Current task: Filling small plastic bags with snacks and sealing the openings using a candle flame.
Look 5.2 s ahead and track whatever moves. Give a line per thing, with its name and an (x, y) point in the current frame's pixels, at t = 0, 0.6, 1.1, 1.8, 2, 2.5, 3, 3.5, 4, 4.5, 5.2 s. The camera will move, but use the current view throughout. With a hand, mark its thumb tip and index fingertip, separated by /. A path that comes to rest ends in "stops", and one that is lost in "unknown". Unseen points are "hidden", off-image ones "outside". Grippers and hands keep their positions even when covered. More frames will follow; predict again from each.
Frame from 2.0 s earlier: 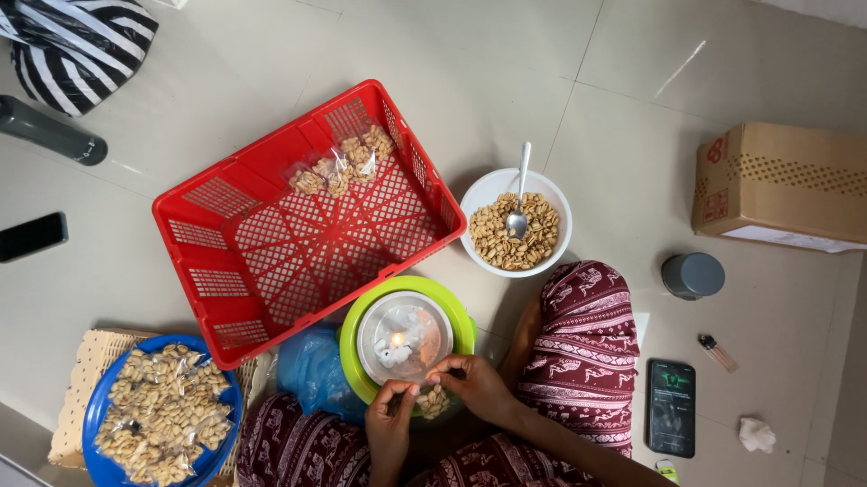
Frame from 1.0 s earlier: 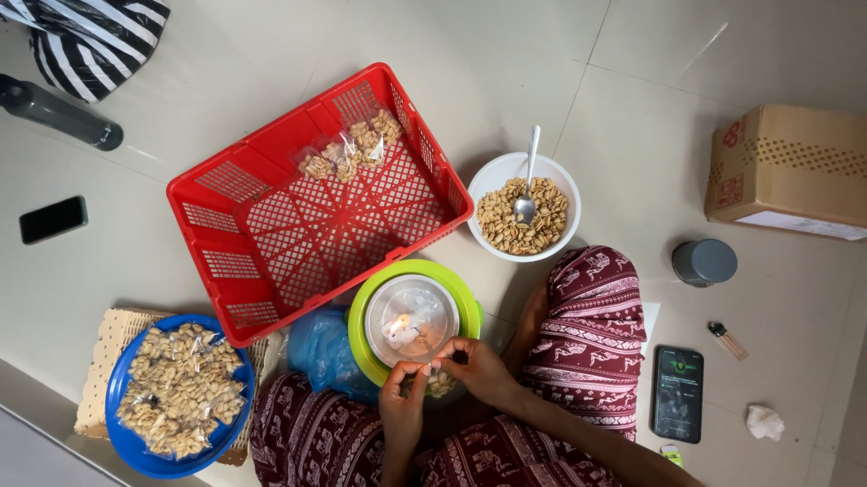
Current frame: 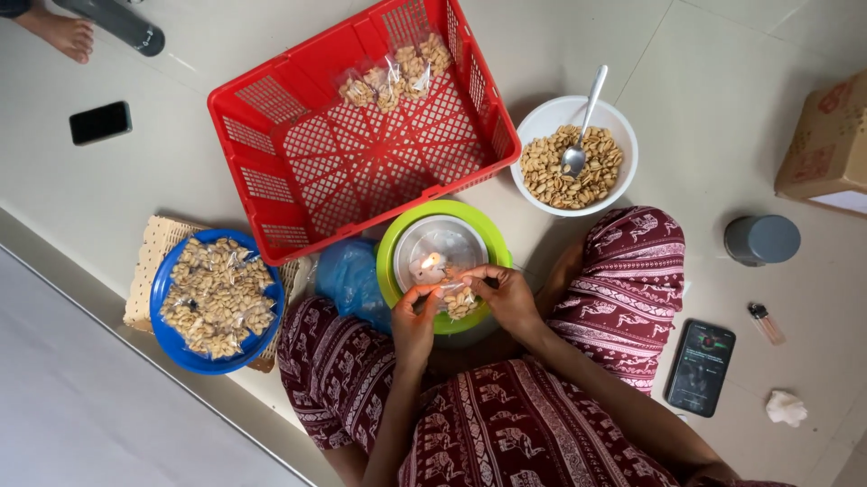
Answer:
small clear bag of peanuts: (458, 298) (459, 298) (461, 299) (460, 299) (457, 298) (458, 299) (458, 300) (464, 308) (473, 314) (471, 315) (465, 284)
left hand: (442, 289)/(442, 289) (440, 289)/(443, 290) (441, 289)/(443, 291) (439, 291)/(442, 293) (438, 290)/(441, 292) (438, 289)/(442, 292) (439, 291)/(441, 292) (444, 300)/(444, 297) (455, 305)/(455, 303) (453, 304)/(454, 302) (448, 270)/(447, 264)
right hand: (459, 279)/(456, 276) (464, 278)/(464, 280) (466, 277)/(466, 281) (465, 277)/(464, 278) (463, 276)/(463, 280) (464, 276)/(463, 278) (464, 277)/(463, 279) (470, 289)/(467, 285) (481, 295)/(480, 294) (478, 294)/(478, 300) (477, 265)/(478, 264)

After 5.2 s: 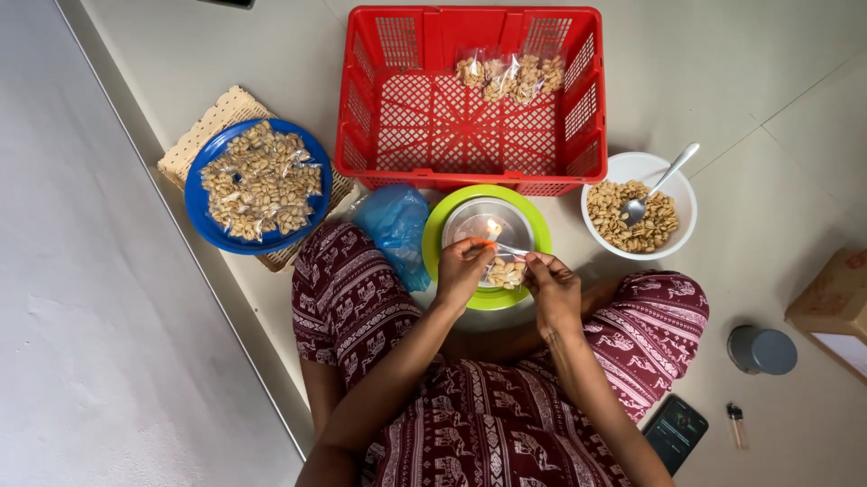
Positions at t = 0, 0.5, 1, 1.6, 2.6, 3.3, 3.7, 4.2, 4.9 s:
small clear bag of peanuts: (507, 269) (510, 261) (503, 257) (492, 253) (479, 252) (509, 260) (511, 280) (509, 279) (501, 277)
left hand: (496, 250)/(496, 246) (498, 242)/(498, 238) (492, 236)/(491, 235) (481, 233)/(480, 230) (462, 232)/(463, 232) (493, 242)/(493, 240) (510, 261)/(510, 256) (501, 260)/(504, 256) (490, 272)/(488, 270)
right hand: (528, 255)/(527, 255) (531, 247)/(529, 251) (526, 240)/(525, 246) (513, 238)/(513, 243) (495, 232)/(494, 235) (529, 241)/(529, 243) (513, 258)/(514, 254) (521, 251)/(516, 247) (501, 286)/(496, 292)

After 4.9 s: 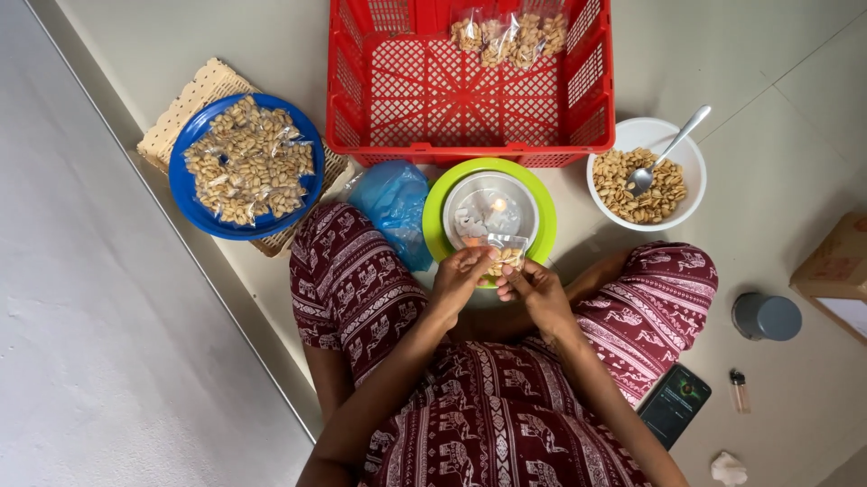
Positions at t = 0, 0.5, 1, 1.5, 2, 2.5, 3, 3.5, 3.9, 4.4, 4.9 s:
small clear bag of peanuts: (505, 257) (497, 258) (494, 256) (487, 263) (483, 272) (480, 274) (483, 269) (500, 272) (494, 267) (496, 273) (435, 245)
left hand: (495, 252)/(492, 250) (498, 260)/(493, 267) (494, 248)/(495, 270) (506, 247)/(503, 267) (495, 243)/(492, 260) (489, 241)/(492, 258) (471, 227)/(497, 248) (507, 255)/(501, 271) (500, 244)/(498, 266) (493, 260)/(497, 279) (422, 239)/(428, 242)
right hand: (506, 267)/(500, 272) (501, 259)/(494, 273) (497, 257)/(489, 279) (497, 264)/(500, 299) (488, 274)/(493, 302) (490, 268)/(486, 291) (489, 287)/(489, 263) (511, 254)/(497, 263) (505, 261)/(493, 266) (509, 258)/(497, 277) (496, 262)/(480, 275)

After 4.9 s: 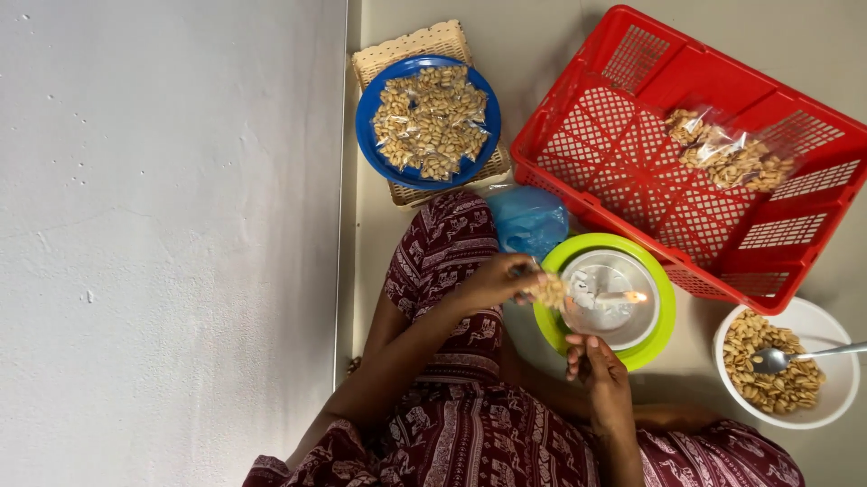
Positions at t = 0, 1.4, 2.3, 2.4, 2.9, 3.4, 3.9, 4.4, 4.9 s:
small clear bag of peanuts: (687, 126) (687, 126) (696, 127) (695, 131) (711, 136) (719, 326) (587, 367) (588, 356) (584, 348)
left hand: (543, 278)/(542, 283) (484, 215)/(477, 197) (489, 209)/(480, 197) (489, 210)/(479, 197) (491, 212)/(482, 200) (510, 233)/(520, 227) (593, 385)/(605, 369) (590, 350)/(596, 335) (588, 329)/(583, 328)
right hand: (592, 340)/(566, 340) (678, 337)/(664, 333) (703, 143)/(706, 133) (713, 140)/(714, 125) (721, 180)/(721, 157) (730, 373)/(735, 326) (631, 418)/(621, 373) (603, 346)/(605, 341) (607, 338)/(609, 336)

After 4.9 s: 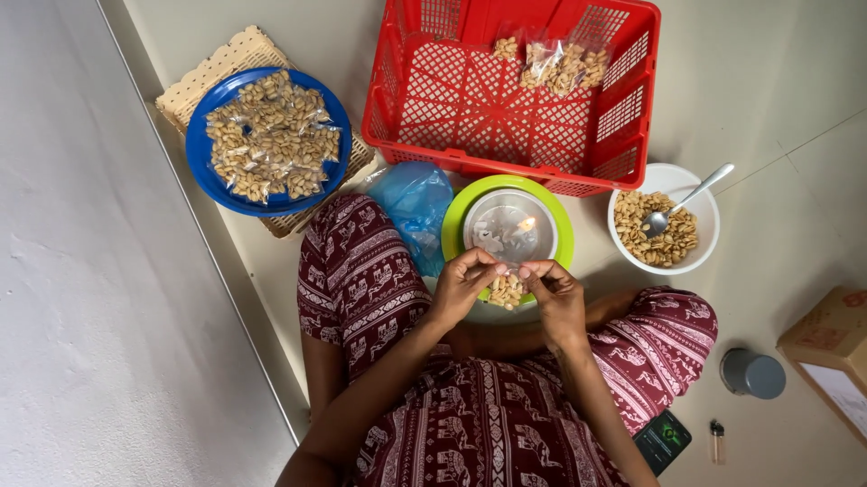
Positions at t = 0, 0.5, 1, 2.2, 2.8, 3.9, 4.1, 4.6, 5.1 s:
small clear bag of peanuts: (507, 287) (502, 291) (497, 291) (502, 282) (509, 281) (535, 257) (533, 254) (526, 249) (517, 245)
left hand: (504, 268)/(500, 269) (501, 264)/(504, 259) (497, 267)/(499, 258) (501, 263)/(497, 262) (500, 259)/(499, 260) (524, 234)/(525, 233) (521, 230)/(521, 230) (513, 226)/(513, 223) (505, 221)/(505, 220)
right hand: (521, 269)/(521, 266) (519, 272)/(519, 264) (515, 280)/(508, 278) (513, 263)/(510, 262) (525, 262)/(521, 260) (557, 249)/(554, 249) (554, 247)/(553, 247) (546, 241)/(544, 242) (537, 235)/(534, 236)

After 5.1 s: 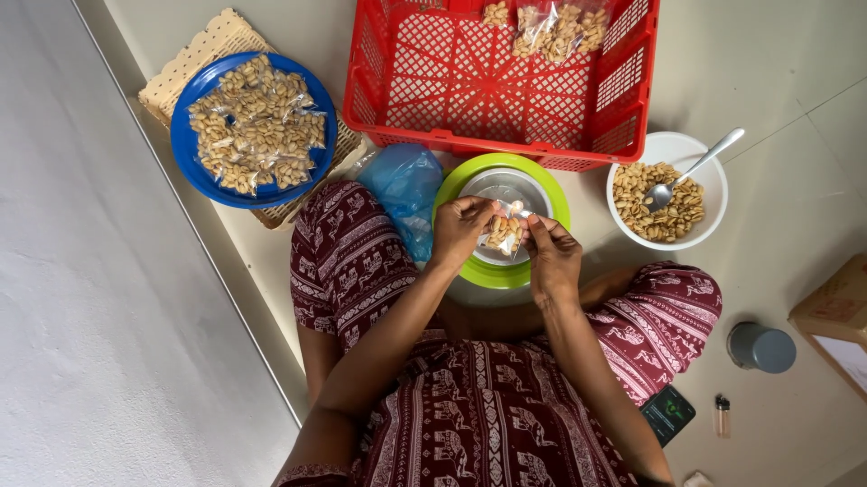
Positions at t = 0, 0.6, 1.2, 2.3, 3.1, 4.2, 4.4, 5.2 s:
small clear bag of peanuts: (507, 230) (501, 227) (502, 229) (511, 249) (508, 256) (497, 258) (497, 268) (497, 261)
left hand: (496, 204)/(496, 203) (488, 203)/(490, 203) (489, 204)/(490, 204) (510, 226)/(512, 224) (500, 230)/(497, 233) (501, 254)/(492, 262) (502, 256)/(499, 259) (495, 240)/(495, 253)
right hand: (529, 218)/(527, 219) (523, 213)/(522, 216) (526, 213)/(524, 217) (520, 223)/(518, 224) (505, 256)/(507, 253) (498, 263)/(496, 266) (505, 258)/(499, 270) (488, 265)/(486, 286)

